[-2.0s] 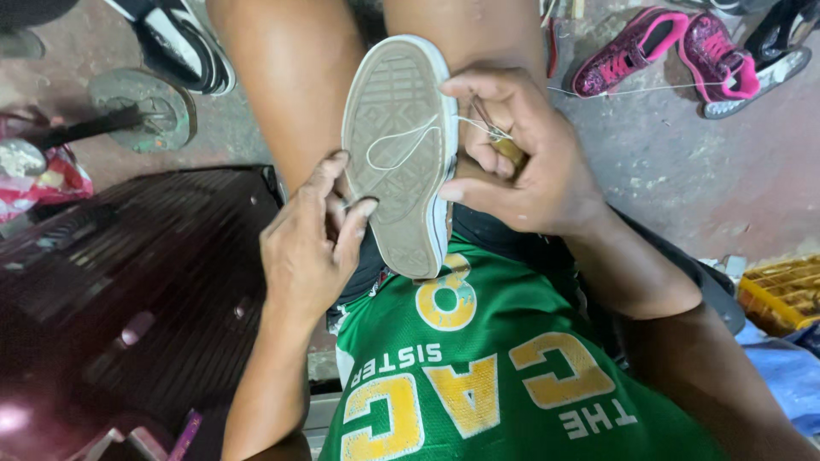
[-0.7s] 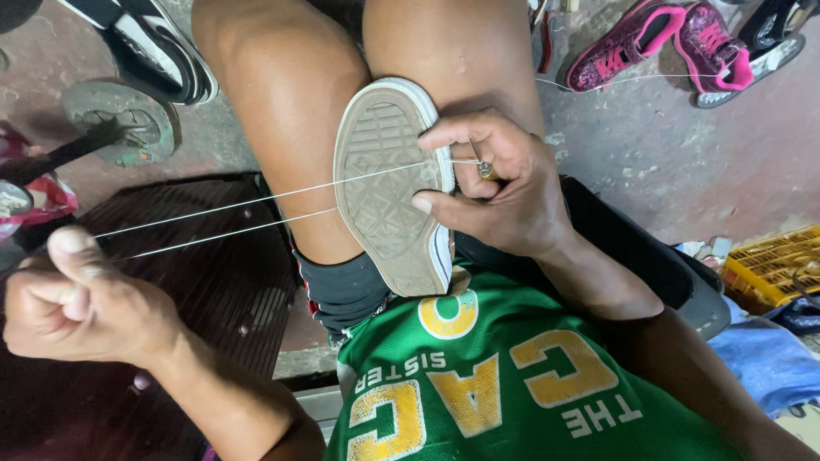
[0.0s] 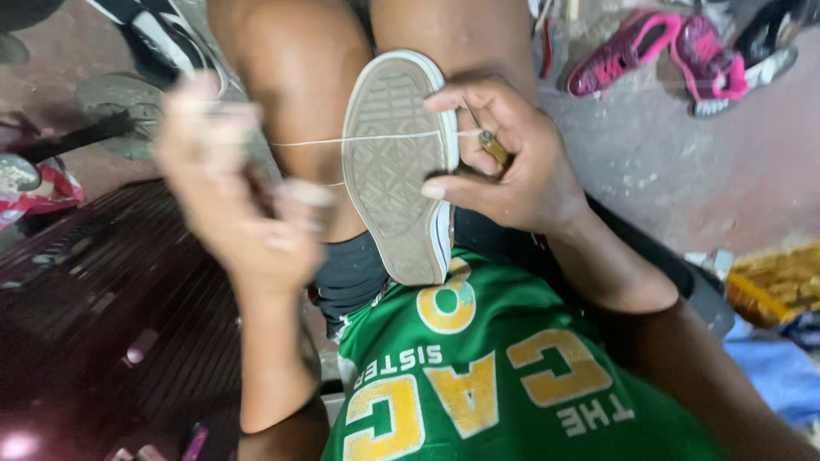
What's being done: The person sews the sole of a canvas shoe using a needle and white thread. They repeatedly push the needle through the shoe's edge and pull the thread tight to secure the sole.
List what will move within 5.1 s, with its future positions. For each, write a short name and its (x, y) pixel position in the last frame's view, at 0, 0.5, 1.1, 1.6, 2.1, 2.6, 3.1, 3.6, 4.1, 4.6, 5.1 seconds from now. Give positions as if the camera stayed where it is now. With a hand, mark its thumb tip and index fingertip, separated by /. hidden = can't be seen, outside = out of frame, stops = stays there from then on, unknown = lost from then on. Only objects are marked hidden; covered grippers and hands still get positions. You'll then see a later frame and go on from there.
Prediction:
canvas shoe with tan sole: (400, 166) (421, 158) (402, 161) (406, 151) (408, 146) (415, 142) (426, 151) (419, 143) (415, 144) (436, 179) (423, 204)
stitching awl needle with brass-colored handle: (489, 142) (490, 142) (490, 141) (489, 137) (541, 140) (502, 121) (608, 91) (547, 73) (557, 75) (560, 154) (518, 203)
white thread: (359, 138) (410, 129) (388, 150) (413, 120) (418, 118) (397, 78) (437, 116) (422, 112) (415, 101) (443, 139) (413, 166)
left hand: (304, 176)/(237, 115) (437, 136)/(372, 71) (337, 161)/(332, 165) (387, 127)/(334, 157) (404, 134)/(314, 157) (340, 17)/(275, 91) (398, 133)/(363, 132) (435, 135)/(342, 148) (351, 96)/(307, 108) (456, 163)/(437, 59) (443, 199)/(428, 121)
right hand: (432, 183)/(438, 107) (486, 123)/(478, 122) (425, 175)/(447, 97) (421, 165)/(436, 94) (495, 219)/(503, 74) (432, 177)/(463, 70) (587, 88)/(579, 110) (538, 82)/(533, 112) (569, 44)/(549, 77) (532, 154)/(516, 125) (505, 204)/(487, 178)

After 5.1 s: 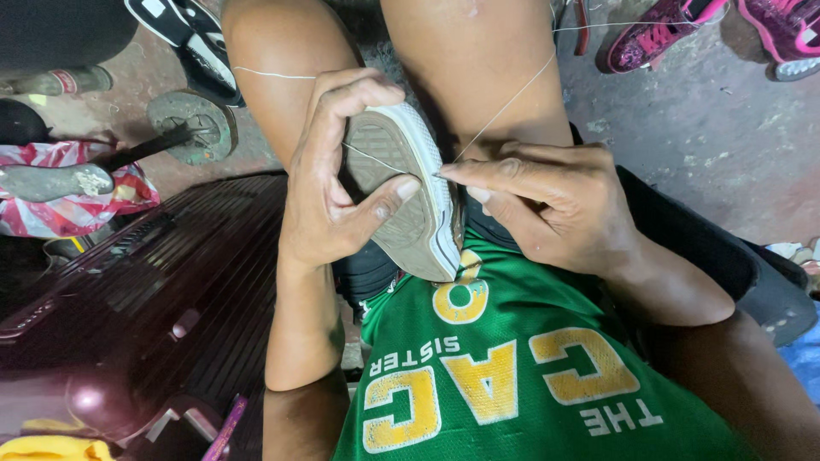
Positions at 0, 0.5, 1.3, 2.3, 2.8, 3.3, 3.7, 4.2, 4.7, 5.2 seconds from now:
canvas shoe with tan sole: (400, 191) (394, 193) (390, 184) (395, 187) (398, 186) (395, 186) (390, 180) (395, 167) stops
stitching awl needle with brass-colored handle: (493, 186) (485, 189) (442, 155) (496, 138) (508, 129) (495, 134) (477, 125) (509, 119) (502, 115) (498, 113)
white thread: (378, 160) (378, 160) (378, 160) (378, 160) (378, 160) (378, 160) (378, 160) (360, 148) (369, 158) (351, 171)
left hand: (416, 185)/(387, 107) (412, 189)/(378, 115) (417, 166)/(374, 94) (414, 169)/(373, 96) (419, 174)/(382, 98) (411, 171)/(378, 93) (412, 155)/(365, 70) (199, 162)/(186, 169) (324, 182)/(312, 179) (284, 213)/(283, 213)
right hand: (484, 188)/(456, 161) (481, 193)/(450, 165) (459, 177)/(435, 149) (465, 149)/(454, 138) (473, 149)/(460, 139) (457, 149)/(453, 140) (439, 138)/(447, 126) (485, 126)/(472, 112) (469, 120)/(453, 106) (474, 115)/(457, 102)

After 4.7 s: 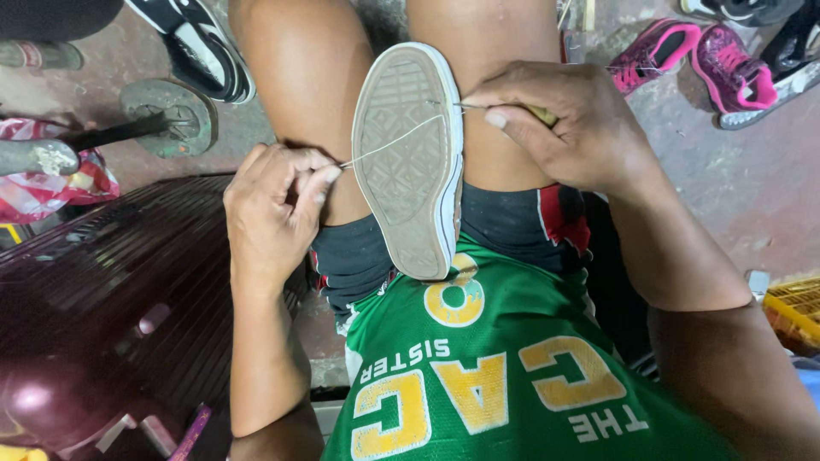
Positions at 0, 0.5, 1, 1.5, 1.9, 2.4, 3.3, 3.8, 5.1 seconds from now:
stitching awl needle with brass-colored handle: (523, 110) (517, 110) (499, 108) (494, 108) (451, 99) (494, 88) (529, 110) (529, 110) hidden
white thread: (388, 142) (372, 150) (418, 118) (426, 111) (422, 105) (410, 101) (517, 120) (320, 151) (493, 58)
left hand: (335, 165)/(325, 159) (294, 190)/(293, 190) (395, 109)/(400, 93) (408, 110)/(400, 95) (407, 111)/(396, 80) (454, 130)/(405, 82) (491, 118)/(489, 94) (462, 106)/(465, 23) (480, 127)/outside
right hand: (490, 113)/(476, 98) (493, 111)/(478, 96) (479, 107)/(465, 96) (479, 105)/(467, 94) (452, 110)/(471, 96) (468, 106)/(525, 86) (518, 122)/(560, 116) (501, 126)/(510, 106) outside

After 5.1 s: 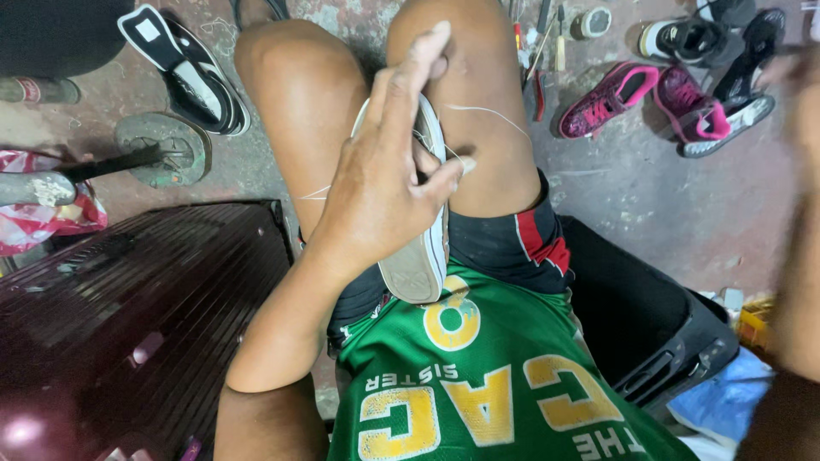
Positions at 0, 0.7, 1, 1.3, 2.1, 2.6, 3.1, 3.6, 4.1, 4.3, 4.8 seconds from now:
canvas shoe with tan sole: (407, 199) (399, 184) (389, 187) (391, 189) (380, 147) (385, 146) (391, 159) stops
stitching awl needle with brass-colored handle: hidden hidden (471, 148) (471, 154) (457, 126) (461, 128) (474, 130) (526, 140) (472, 102) (475, 108) (467, 108)
white thread: (468, 110) (396, 147) (385, 168) (388, 153) (345, 167) (335, 172) (347, 168) (377, 143) (384, 154) (388, 155) (382, 149)
left hand: (458, 167)/(426, 27) (366, 191)/(332, 101) (337, 212)/(324, 201) (313, 178)/(323, 179) (241, 171)/(199, 226) (158, 181)/(134, 242) (195, 178)/(173, 224) (341, 159)/(299, 118) (324, 144)/(298, 137) (347, 187)/(310, 133) (336, 145)/(302, 194)
right hand: (729, 53)/(748, 7) (493, 142)/(481, 82) (421, 182)/(428, 104) (416, 178)/(424, 110) (403, 163)/(407, 104) (407, 161)/(419, 104) (415, 168)/(431, 105) (468, 195)/(489, 54) (407, 152)/(434, 55) (406, 158)/(428, 56) (403, 157)/(423, 59)

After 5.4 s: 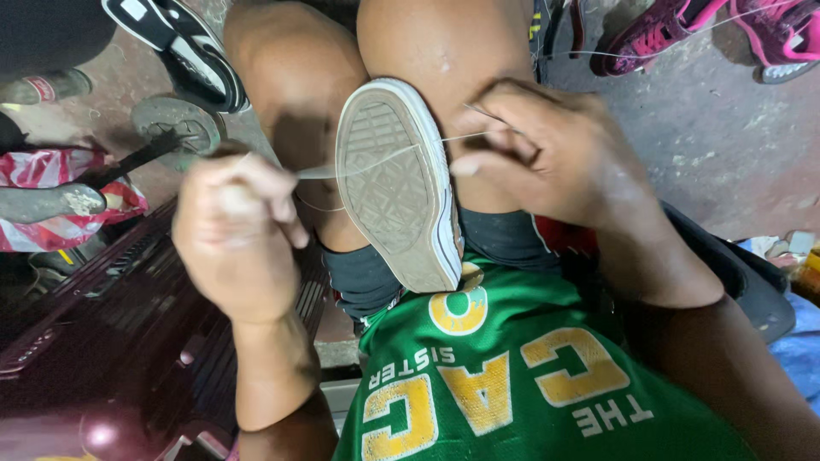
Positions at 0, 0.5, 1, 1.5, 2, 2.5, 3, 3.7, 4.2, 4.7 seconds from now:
canvas shoe with tan sole: (396, 183) (396, 180) (397, 180) (397, 180) (429, 215) (413, 232) (409, 249) (410, 230) (403, 228) (405, 225)
stitching awl needle with brass-colored handle: (510, 128) (562, 83) (507, 63) (564, 102) (617, 187) (529, 258) (493, 285) (474, 233) (498, 201) (494, 178)
white thread: (382, 159) (385, 152) (389, 152) (382, 143) (378, 220) stops
left hand: (259, 172)/(273, 172) (398, 157)/(296, 183) (356, 137)/(292, 175) (282, 135)/(236, 93) (470, 212)/(430, 152) (428, 250)/(405, 194) (417, 275)/(389, 222) (422, 228)/(383, 176) (417, 223)/(372, 168) (420, 217)/(378, 160)
right hand: (459, 164)/(473, 118) (546, 87)/(533, 102) (474, 66)/(490, 101) (616, 36)/(549, 50) (655, 164)/(586, 170) (508, 248)/(483, 233) (487, 280)/(458, 266) (472, 240)/(449, 227) (469, 205)/(450, 197) (460, 191)/(450, 188)

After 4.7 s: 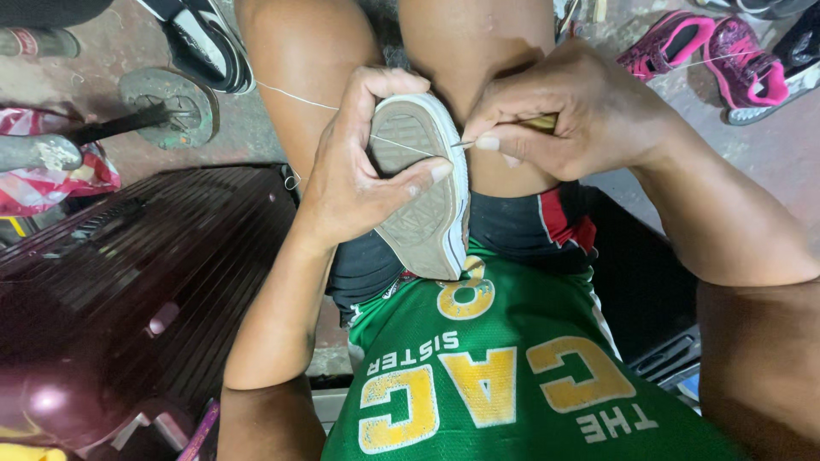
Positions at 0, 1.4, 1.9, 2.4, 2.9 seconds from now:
canvas shoe with tan sole: (419, 184) (418, 169) (418, 169) (426, 171) (428, 168)
stitching awl needle with brass-colored handle: (523, 127) (524, 108) (525, 114) (519, 120) (491, 116)
white thread: (401, 146) (368, 140) (376, 156) (422, 149) (433, 135)
left hand: (443, 164)/(411, 95) (223, 172)/(174, 143) (294, 187)/(297, 189) (388, 121)/(403, 108) (413, 131)/(409, 103)
right hand: (487, 139)/(477, 135) (501, 121)/(489, 114) (492, 120)/(482, 114) (486, 120)/(482, 109) (490, 118)/(494, 113)

